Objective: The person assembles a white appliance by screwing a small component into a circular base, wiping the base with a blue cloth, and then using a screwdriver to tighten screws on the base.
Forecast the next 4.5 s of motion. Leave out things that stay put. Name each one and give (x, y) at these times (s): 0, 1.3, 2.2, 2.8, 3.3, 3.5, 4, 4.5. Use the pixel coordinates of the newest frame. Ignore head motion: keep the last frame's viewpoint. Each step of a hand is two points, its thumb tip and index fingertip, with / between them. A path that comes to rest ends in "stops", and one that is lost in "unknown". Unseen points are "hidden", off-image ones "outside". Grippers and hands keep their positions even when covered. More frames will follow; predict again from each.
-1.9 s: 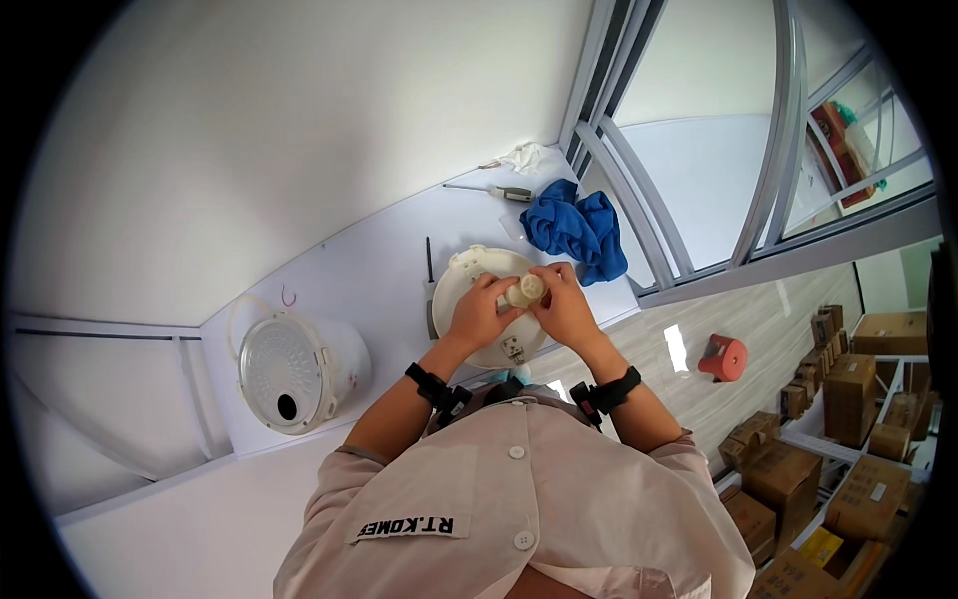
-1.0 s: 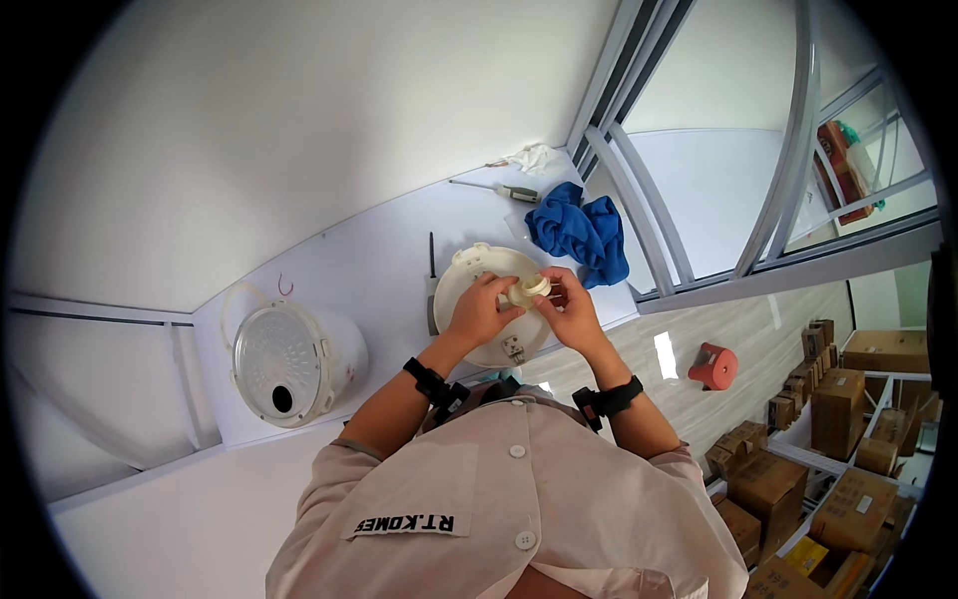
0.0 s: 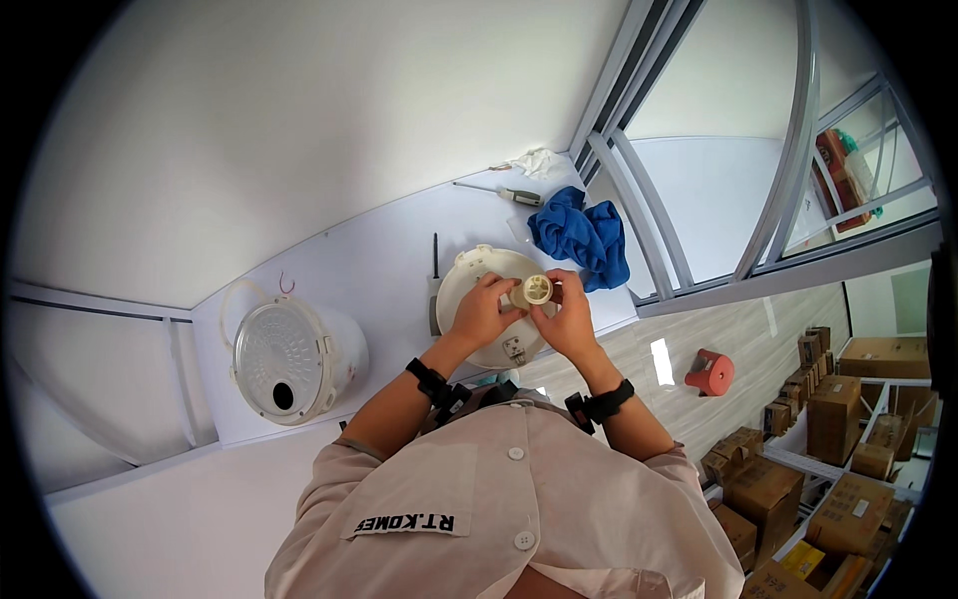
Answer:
small cream steam valve: (531, 291) (519, 297) (526, 293) (519, 296) (524, 297) (517, 297) stops
right hand: (533, 303)/(543, 278) (535, 307)/(522, 289) (534, 308)/(539, 281) (526, 309)/(528, 287) stops

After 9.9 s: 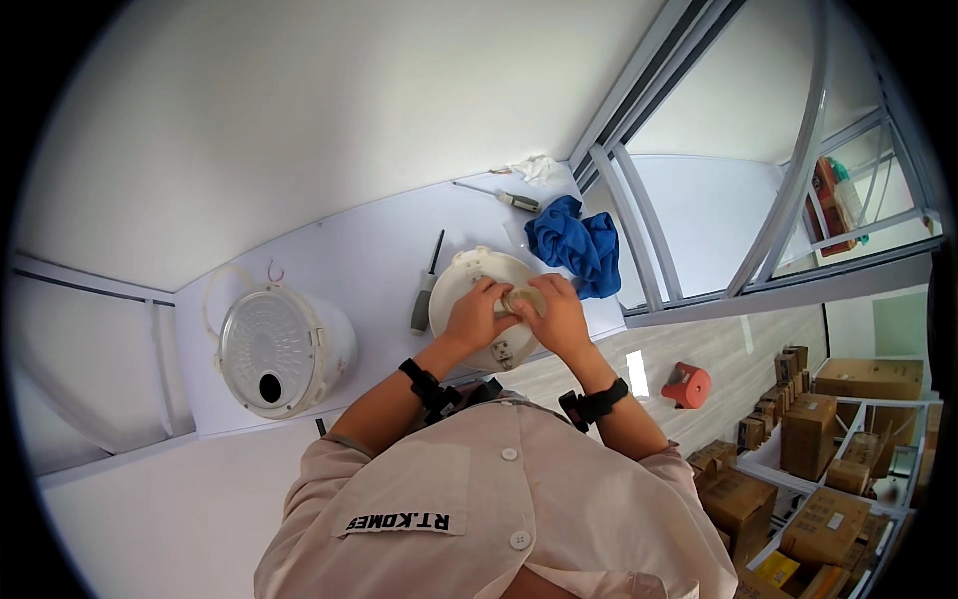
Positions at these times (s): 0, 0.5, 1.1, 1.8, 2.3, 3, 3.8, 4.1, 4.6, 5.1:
small cream steam valve: (521, 301) (512, 300) (520, 288) (512, 271) hidden hidden hidden hidden hidden hidden
white round rice cooker lid: (485, 308) (484, 309) (487, 296) (510, 255) (493, 241) (471, 273) (281, 344) (266, 357) (266, 351) (272, 347)
white rice cooker body: (284, 350) (284, 350) (284, 350) (284, 350) (284, 350) (284, 350) (284, 350) (281, 367) (287, 368) (310, 361)
left hand: (515, 320)/(510, 290) (520, 320)/(514, 288) (523, 307)/(516, 278) (517, 294)/(511, 244) (484, 284)/(484, 252) (463, 349)/(459, 307) (227, 374)/(214, 361) (239, 366)/(231, 343) (236, 353)/(239, 330) (238, 354)/(232, 328)
right hand: (519, 304)/(533, 281) (524, 303)/(532, 292) (535, 297)/(532, 284) (519, 317)/(531, 264) (504, 311)/(514, 266) (497, 303)/(502, 270) (311, 343)/(279, 317) (290, 355)/(257, 341) (290, 348)/(261, 332) (284, 350)/(253, 334)

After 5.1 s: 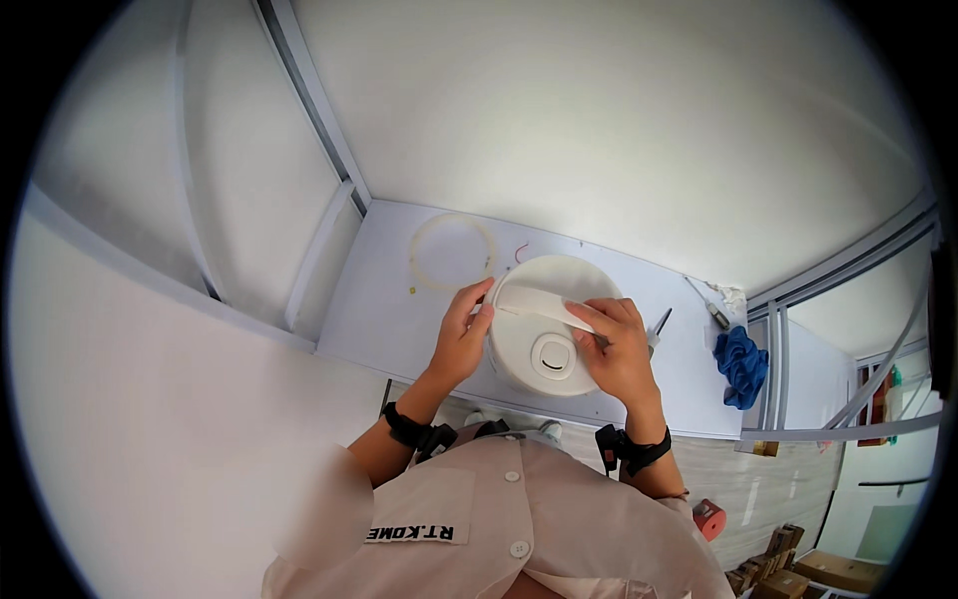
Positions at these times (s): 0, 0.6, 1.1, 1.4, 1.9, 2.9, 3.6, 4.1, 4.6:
left hand: (490, 306)/(490, 279) (494, 309)/(492, 282) (502, 309)/(496, 282) (502, 312)/(495, 285) (503, 313)/(494, 284) (487, 292)/(497, 280) (488, 296)/(497, 282) (481, 292)/(492, 276) (447, 274)/(482, 262)
right hand: (580, 333)/(571, 304) (579, 335)/(572, 307) (584, 334)/(576, 306) (584, 329)/(575, 302) (583, 336)/(576, 308) (567, 328)/(566, 294) (598, 325)/(607, 296) (650, 325)/(629, 306) (646, 336)/(621, 308)

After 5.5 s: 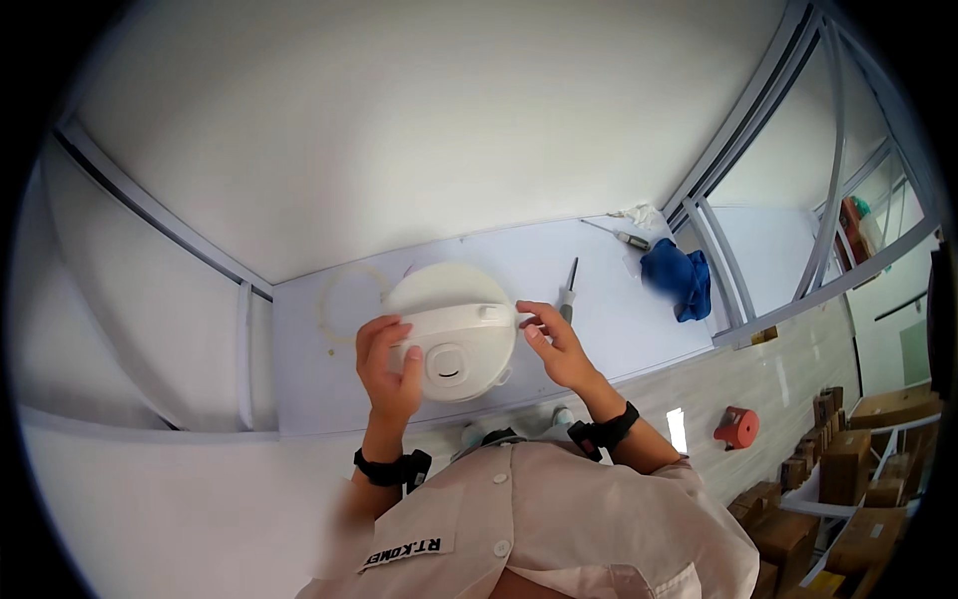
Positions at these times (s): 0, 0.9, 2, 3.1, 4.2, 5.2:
blue cloth: (678, 279) (664, 267) (690, 306) (621, 418) (644, 413) (670, 424)
left hand: (414, 348)/(407, 329) (637, 322)/(636, 317) (636, 302)/(629, 287) (557, 382)/(541, 401) (557, 428)/(544, 390) (569, 390)/(570, 388)
right hand: (525, 331)/(518, 305) (660, 291)/(678, 252) (744, 298)/(725, 287) (682, 393)/(675, 390) (699, 388)/(703, 378) (698, 401)/(675, 389)

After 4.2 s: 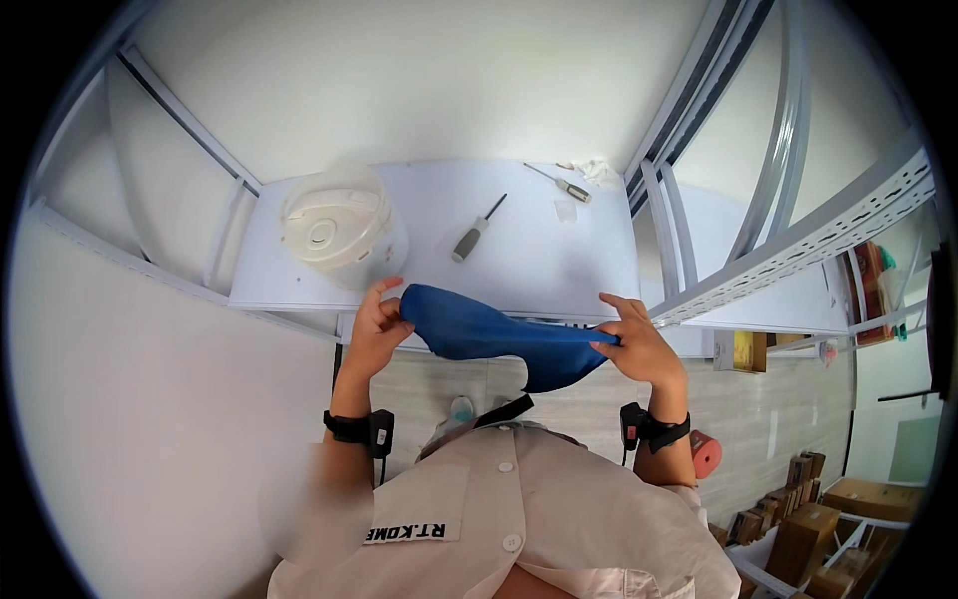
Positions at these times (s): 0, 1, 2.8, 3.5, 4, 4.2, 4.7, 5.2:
blue cloth: (506, 338) (534, 361) (359, 247) (345, 242) (334, 230) (344, 223) (341, 224) (364, 238)
left hand: (415, 327)/(411, 284) (424, 284)/(433, 287) (312, 211)/(308, 194) (313, 198)/(335, 193) (305, 198)/(337, 193) (309, 203)/(338, 193) (319, 206)/(332, 190) (320, 207)/(334, 194)
right hand: (593, 343)/(603, 334) (584, 353)/(564, 335) (346, 288)/(353, 251) (311, 278)/(346, 271) (315, 258)/(327, 242) (335, 229)/(345, 207) (327, 221)/(341, 208) (381, 213)/(385, 199)

